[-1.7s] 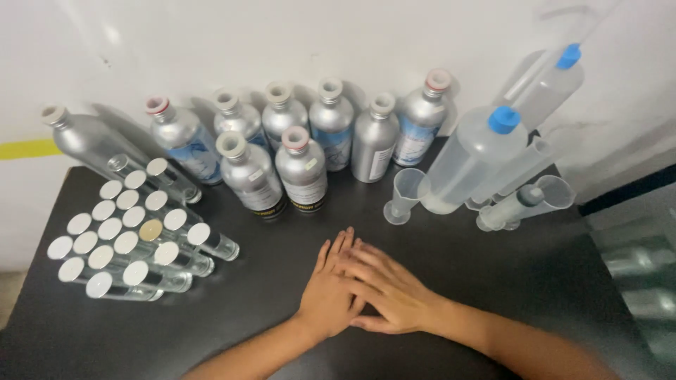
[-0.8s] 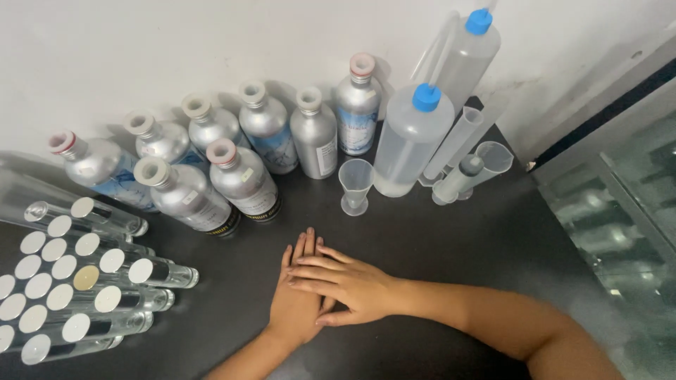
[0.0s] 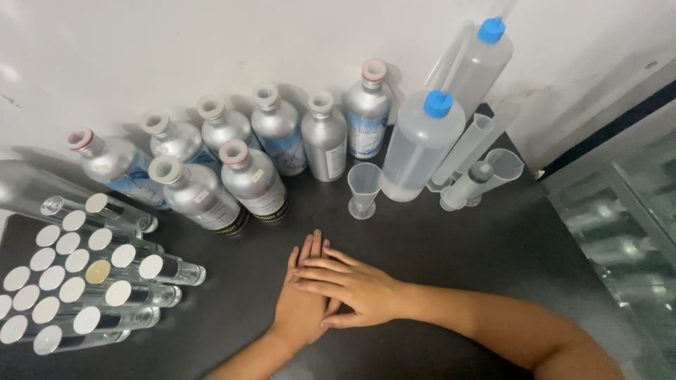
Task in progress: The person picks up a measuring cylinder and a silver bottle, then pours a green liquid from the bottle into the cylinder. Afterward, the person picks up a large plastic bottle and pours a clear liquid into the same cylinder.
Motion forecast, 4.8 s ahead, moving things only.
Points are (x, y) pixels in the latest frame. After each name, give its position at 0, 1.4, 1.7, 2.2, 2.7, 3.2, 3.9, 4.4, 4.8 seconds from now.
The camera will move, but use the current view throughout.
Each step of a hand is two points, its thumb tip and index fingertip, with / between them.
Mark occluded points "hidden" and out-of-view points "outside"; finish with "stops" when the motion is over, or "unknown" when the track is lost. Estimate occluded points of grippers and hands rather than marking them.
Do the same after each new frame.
clear conical measuring cylinder: (363, 190) (362, 191) (358, 194) (315, 247) (325, 246) (335, 248) stops
silver bottle with white and black label: (255, 184) (255, 184) (255, 184) (255, 184) (255, 184) (258, 181) (358, 205) (358, 220) (360, 216)
white bottle stopper with red ring: (235, 153) (235, 153) (235, 153) (235, 153) (235, 153) (250, 146) (374, 176) (373, 191) (376, 189)
left hand: (347, 289)/(330, 244) (341, 284)/(326, 243) (342, 283)/(322, 240) (316, 275)/(295, 239) (328, 270)/(313, 251) (330, 271)/(317, 249) (330, 270)/(318, 249) (334, 271)/(320, 250) (336, 272)/(322, 250)
right hand: (320, 329)/(294, 287) (358, 211)/(383, 170) (355, 215)/(358, 185) (329, 257)/(317, 249) (286, 213)/(284, 175) (257, 212)/(268, 164) (354, 238)/(361, 197) (379, 223)/(397, 178) (352, 195)/(380, 176)

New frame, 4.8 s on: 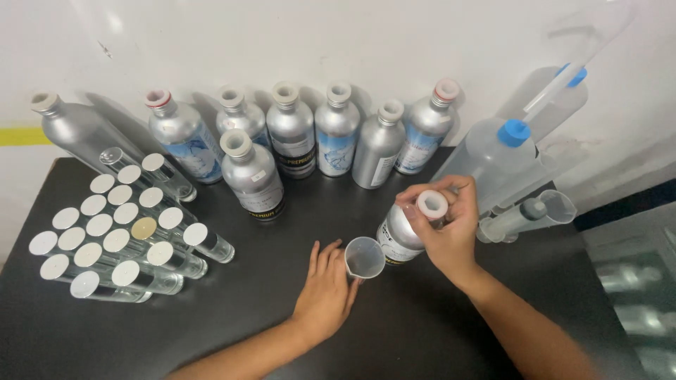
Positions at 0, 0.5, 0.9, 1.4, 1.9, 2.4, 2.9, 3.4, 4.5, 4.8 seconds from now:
clear conical measuring cylinder: (363, 259) (364, 261) (364, 261) (362, 259) (363, 261) (363, 261) (346, 251) (344, 240) stops
left hand: (360, 279)/(350, 255) (359, 279)/(351, 254) (360, 280)/(351, 255) (359, 279)/(350, 255) (359, 279)/(350, 255) (360, 280)/(349, 255) (362, 283)/(343, 258) (348, 275)/(346, 236) (343, 267)/(339, 234) (343, 267)/(339, 235)
right hand: (406, 205)/(438, 192) (424, 205)/(430, 193) (416, 207)/(438, 197) (413, 207)/(437, 197) (413, 211)/(440, 195) (415, 208)/(439, 195) (426, 215)/(431, 194) (430, 219)/(429, 189) (442, 214)/(421, 184) (419, 213)/(436, 186)

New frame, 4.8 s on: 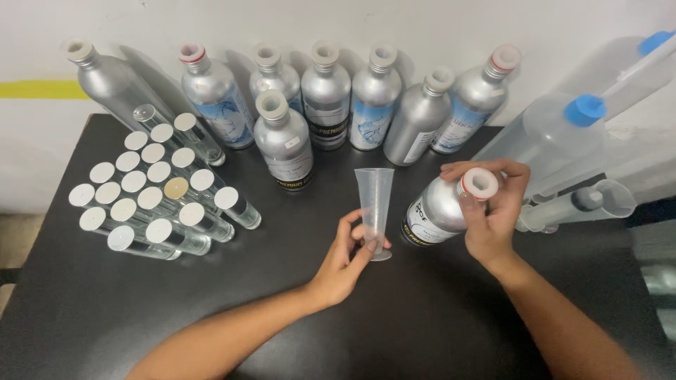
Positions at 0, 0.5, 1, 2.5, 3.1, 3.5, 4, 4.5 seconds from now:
clear conical measuring cylinder: (374, 211) (375, 212) (377, 211) (377, 212) (367, 205) (360, 201) (363, 202) (366, 203)
white bottle stopper with red ring: (480, 184) (481, 183) (481, 182) (484, 182) (523, 224) (408, 304) (394, 299) (397, 295)
left hand: (373, 244)/(370, 210) (375, 245)/(371, 212) (375, 244)/(371, 213) (377, 244)/(372, 213) (372, 240)/(362, 208) (366, 235)/(355, 206) (369, 236)/(358, 206) (370, 237)/(366, 215)
right hand: (464, 193)/(485, 165) (491, 197)/(472, 161) (470, 189)/(486, 169) (470, 189)/(482, 169) (507, 247)/(558, 197) (412, 315)/(394, 296) (410, 306)/(394, 295) (449, 235)/(494, 193)

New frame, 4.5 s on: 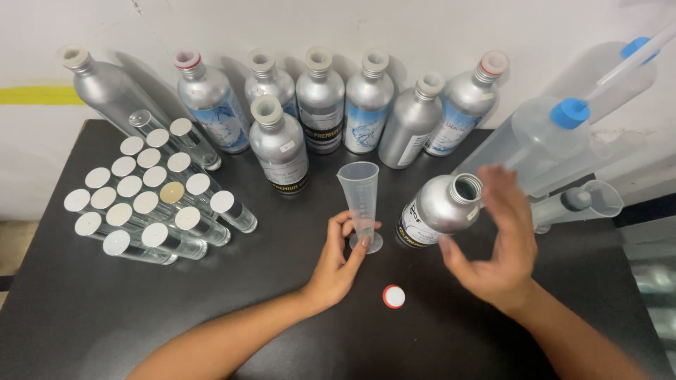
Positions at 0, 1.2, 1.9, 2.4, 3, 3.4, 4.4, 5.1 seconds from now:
clear conical measuring cylinder: (361, 205) (371, 211) (392, 231) (385, 225) stops
silver bottle with white and black label: (435, 210) (438, 206) (444, 197) (442, 202) (444, 203) (448, 203) (452, 204) (454, 204)
left hand: (366, 238)/(362, 217) (369, 245)/(369, 217) (382, 268)/(378, 231) (378, 264)/(372, 227) (374, 261)/(368, 226) stops
right hand: (442, 235)/(484, 193) (405, 236)/(440, 195) (417, 223)/(455, 181) (415, 230)/(451, 183) (423, 234)/(454, 177) (431, 230)/(457, 175) (438, 232)/(460, 174) (443, 232)/(464, 175)

